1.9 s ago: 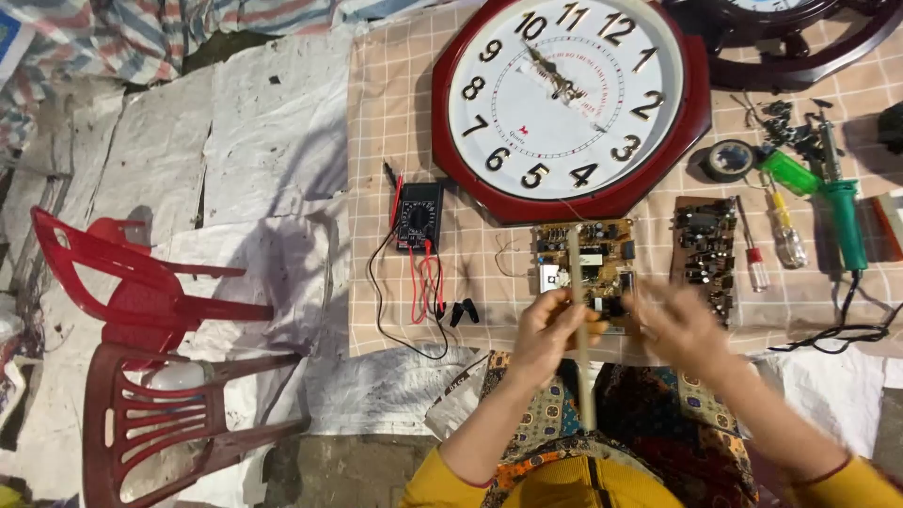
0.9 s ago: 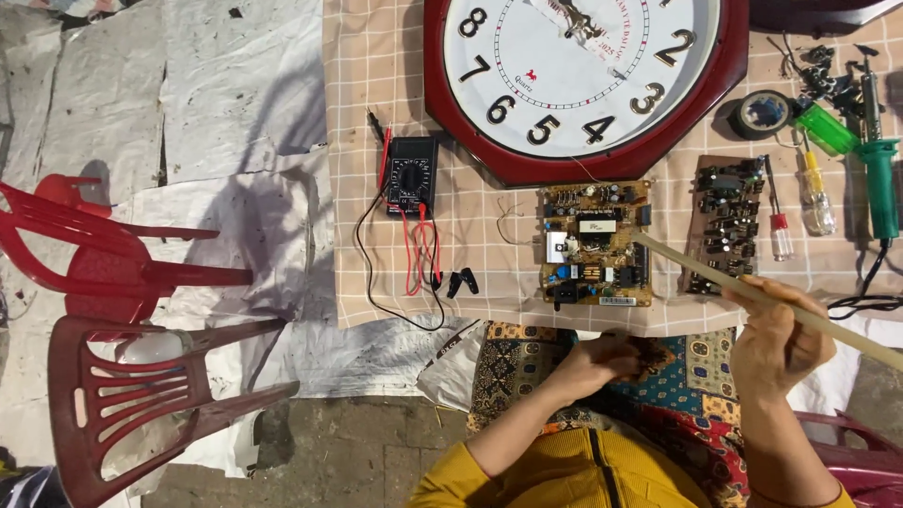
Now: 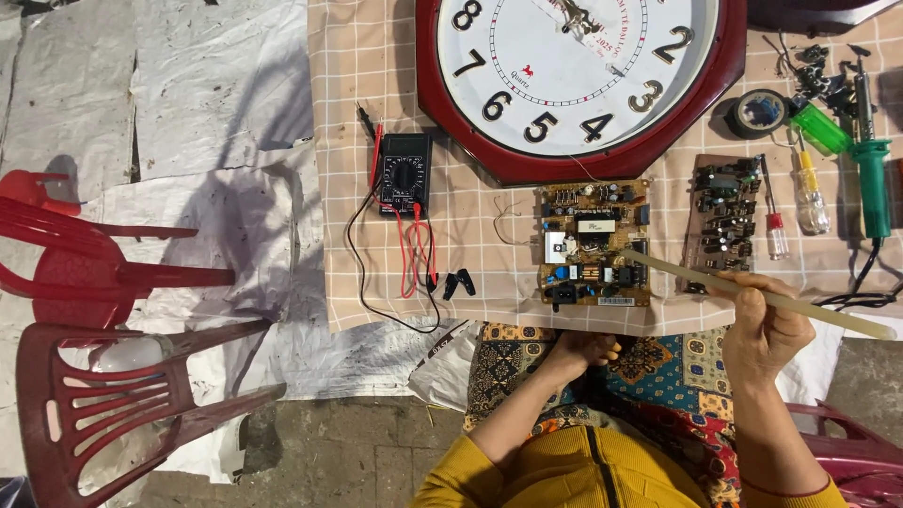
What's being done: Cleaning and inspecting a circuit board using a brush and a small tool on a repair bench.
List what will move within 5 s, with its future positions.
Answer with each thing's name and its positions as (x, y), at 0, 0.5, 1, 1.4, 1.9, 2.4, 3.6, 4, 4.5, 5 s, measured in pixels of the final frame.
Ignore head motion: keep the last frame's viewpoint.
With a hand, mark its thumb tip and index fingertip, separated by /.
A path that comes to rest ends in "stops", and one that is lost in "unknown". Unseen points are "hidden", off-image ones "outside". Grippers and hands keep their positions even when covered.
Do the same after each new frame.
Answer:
long translucent glue stick: (759, 294) (751, 292) (755, 298) (751, 298) (750, 295) (746, 292) (755, 287) (756, 288) (743, 300) (717, 297)
left hand: (613, 343)/(617, 344) (617, 342)/(620, 348) (617, 345)/(618, 343) (610, 345)/(616, 346) (615, 348)/(617, 346) (615, 352)/(619, 349) (617, 347)/(619, 343) (617, 347)/(620, 343) (573, 315)/(548, 285) (575, 307)/(553, 274)
right hand: (751, 286)/(738, 282) (739, 290)/(727, 282) (743, 294)/(734, 291) (738, 293)/(731, 289) (737, 288)/(730, 286) (731, 285)/(726, 282) (743, 280)/(739, 281) (746, 284)/(740, 282) (730, 296)/(725, 291) (700, 295)/(695, 285)

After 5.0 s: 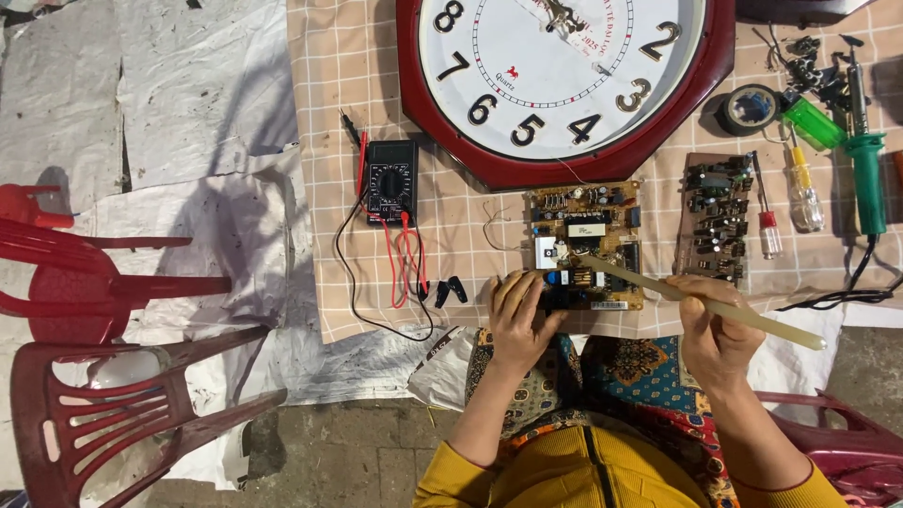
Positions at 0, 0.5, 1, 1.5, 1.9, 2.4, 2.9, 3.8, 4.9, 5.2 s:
long translucent glue stick: (704, 302) (718, 300) (729, 299) (720, 296) (737, 297) (737, 295) (713, 302) (706, 292) (727, 290) (738, 282)
right hand: (687, 300)/(682, 290) (700, 300)/(702, 288) (709, 297)/(712, 290) (708, 295)/(703, 287) (721, 293)/(717, 288) (722, 294)/(717, 293) (697, 300)/(694, 290) (690, 295)/(687, 281) (711, 290)/(710, 276) (723, 281)/(721, 270)

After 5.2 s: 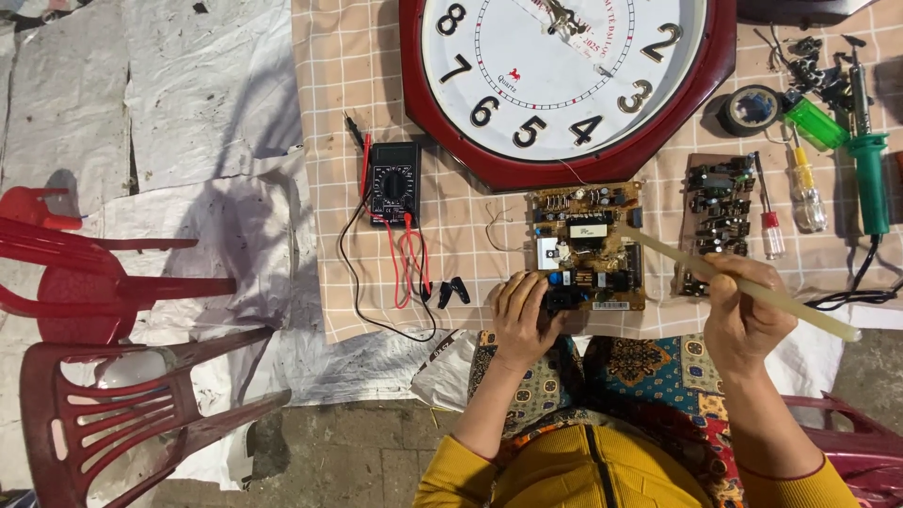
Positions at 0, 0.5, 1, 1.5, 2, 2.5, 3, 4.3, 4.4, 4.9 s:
long translucent glue stick: (738, 281) (719, 267) (724, 260) (708, 254) (717, 256) (715, 248) (696, 238) (714, 239) (717, 241) (723, 251)
right hand: (723, 280)/(720, 269) (702, 267)/(704, 253) (682, 251)/(684, 238) (673, 244)/(675, 233) (684, 246)/(688, 240) (672, 237)/(675, 230) (650, 225)/(658, 220) (668, 225)/(677, 221) (672, 225)/(682, 221) (671, 230)/(681, 229)

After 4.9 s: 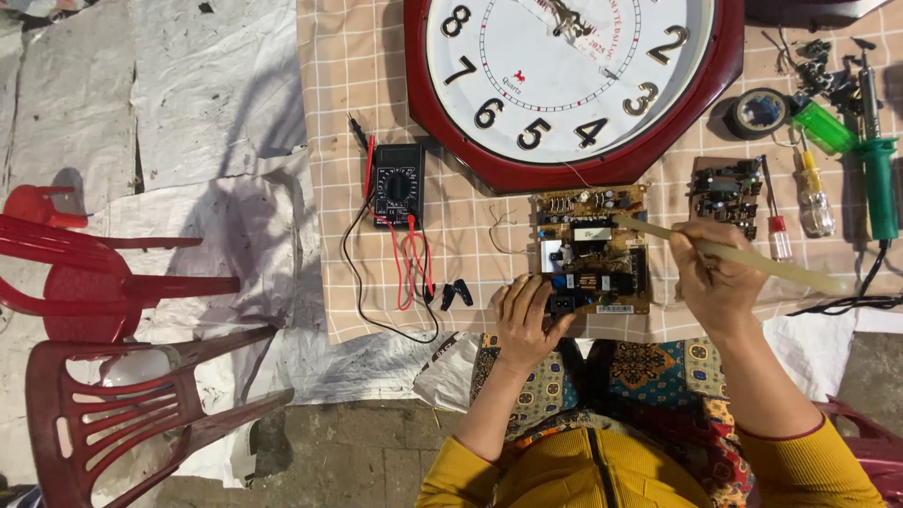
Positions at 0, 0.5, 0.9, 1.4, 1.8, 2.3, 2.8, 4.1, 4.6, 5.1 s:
long translucent glue stick: (731, 254) (742, 317) (744, 317) (733, 320) (729, 329) (728, 340) (749, 342) (748, 299) (730, 282) (728, 281)
right hand: (678, 232)/(688, 232) (678, 297)/(692, 296) (684, 299)/(698, 299) (679, 300)/(688, 300) (675, 306)/(687, 309) (670, 314)/(681, 317) (690, 316)/(700, 319) (698, 274)/(712, 268) (680, 259)/(695, 251) (678, 252)/(682, 249)

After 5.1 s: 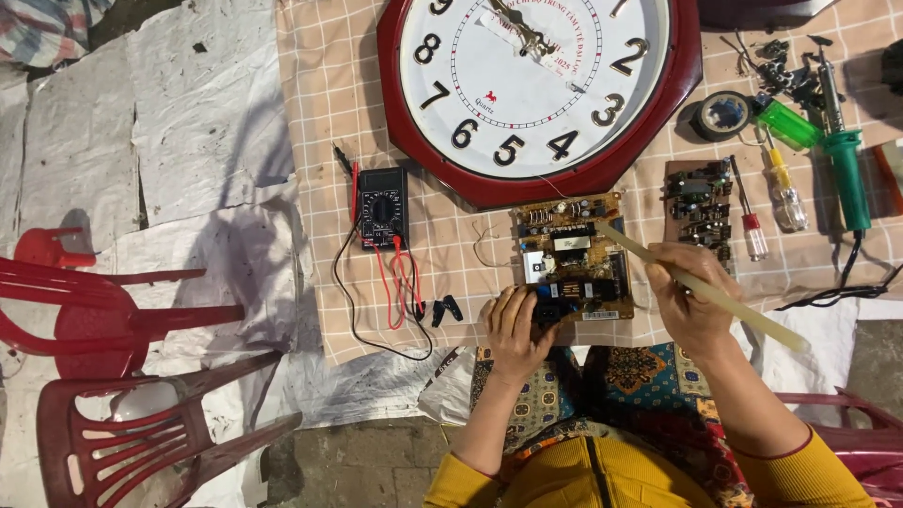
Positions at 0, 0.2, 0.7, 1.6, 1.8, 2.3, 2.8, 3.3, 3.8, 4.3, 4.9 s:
long translucent glue stick: (703, 286) (662, 278) (638, 266) (612, 283) (612, 283) (604, 300) (607, 299) (606, 302) (616, 292) (608, 300) (614, 306)
left hand: (563, 323)/(535, 295) (565, 324)/(535, 294) (561, 324)/(531, 292) (560, 319)/(531, 291) (559, 320)/(532, 292) (558, 319)/(532, 293) (561, 319)/(533, 292) (559, 319)/(530, 292) (559, 320)/(531, 293) (562, 341)/(535, 303) (588, 298)/(600, 279)
right hand: (652, 261)/(656, 257) (616, 261)/(621, 257) (595, 248)/(597, 242) (572, 267)/(574, 263) (568, 266)/(571, 262) (566, 282)/(564, 276) (575, 275)/(569, 275) (573, 282)/(567, 282) (588, 281)/(583, 276) (585, 286)/(575, 279) (600, 299)/(605, 283)

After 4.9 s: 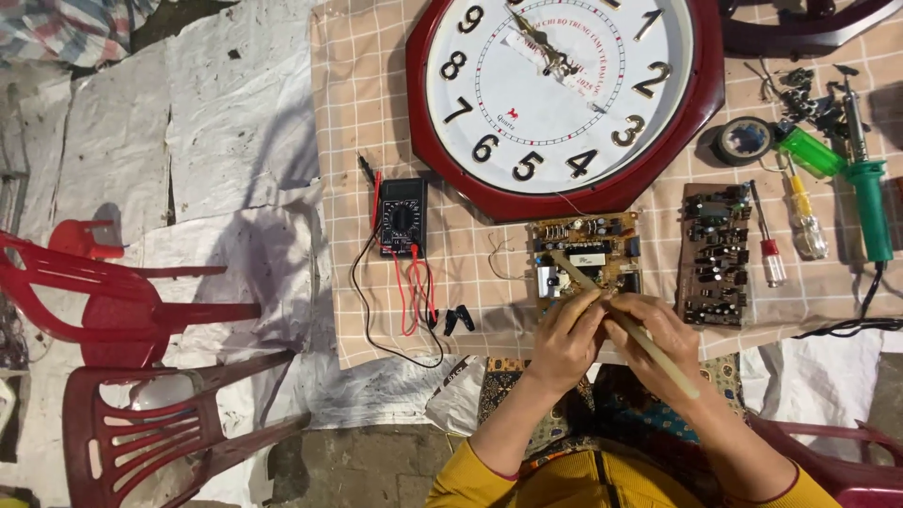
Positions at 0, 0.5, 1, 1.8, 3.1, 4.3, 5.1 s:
long translucent glue stick: (625, 323) (632, 332) (674, 347) (714, 350) (725, 338) (711, 324) (717, 328)
left hand: (599, 313)/(612, 295) (592, 321)/(605, 301) (552, 307)/(541, 293) (586, 319)/(574, 303) stops
right hand: (611, 315)/(617, 300) (616, 326)/(617, 324) (660, 341)/(662, 338) (693, 336)/(698, 331) (706, 325)/(710, 321) (684, 317)/(690, 309) (693, 317)/(693, 312)

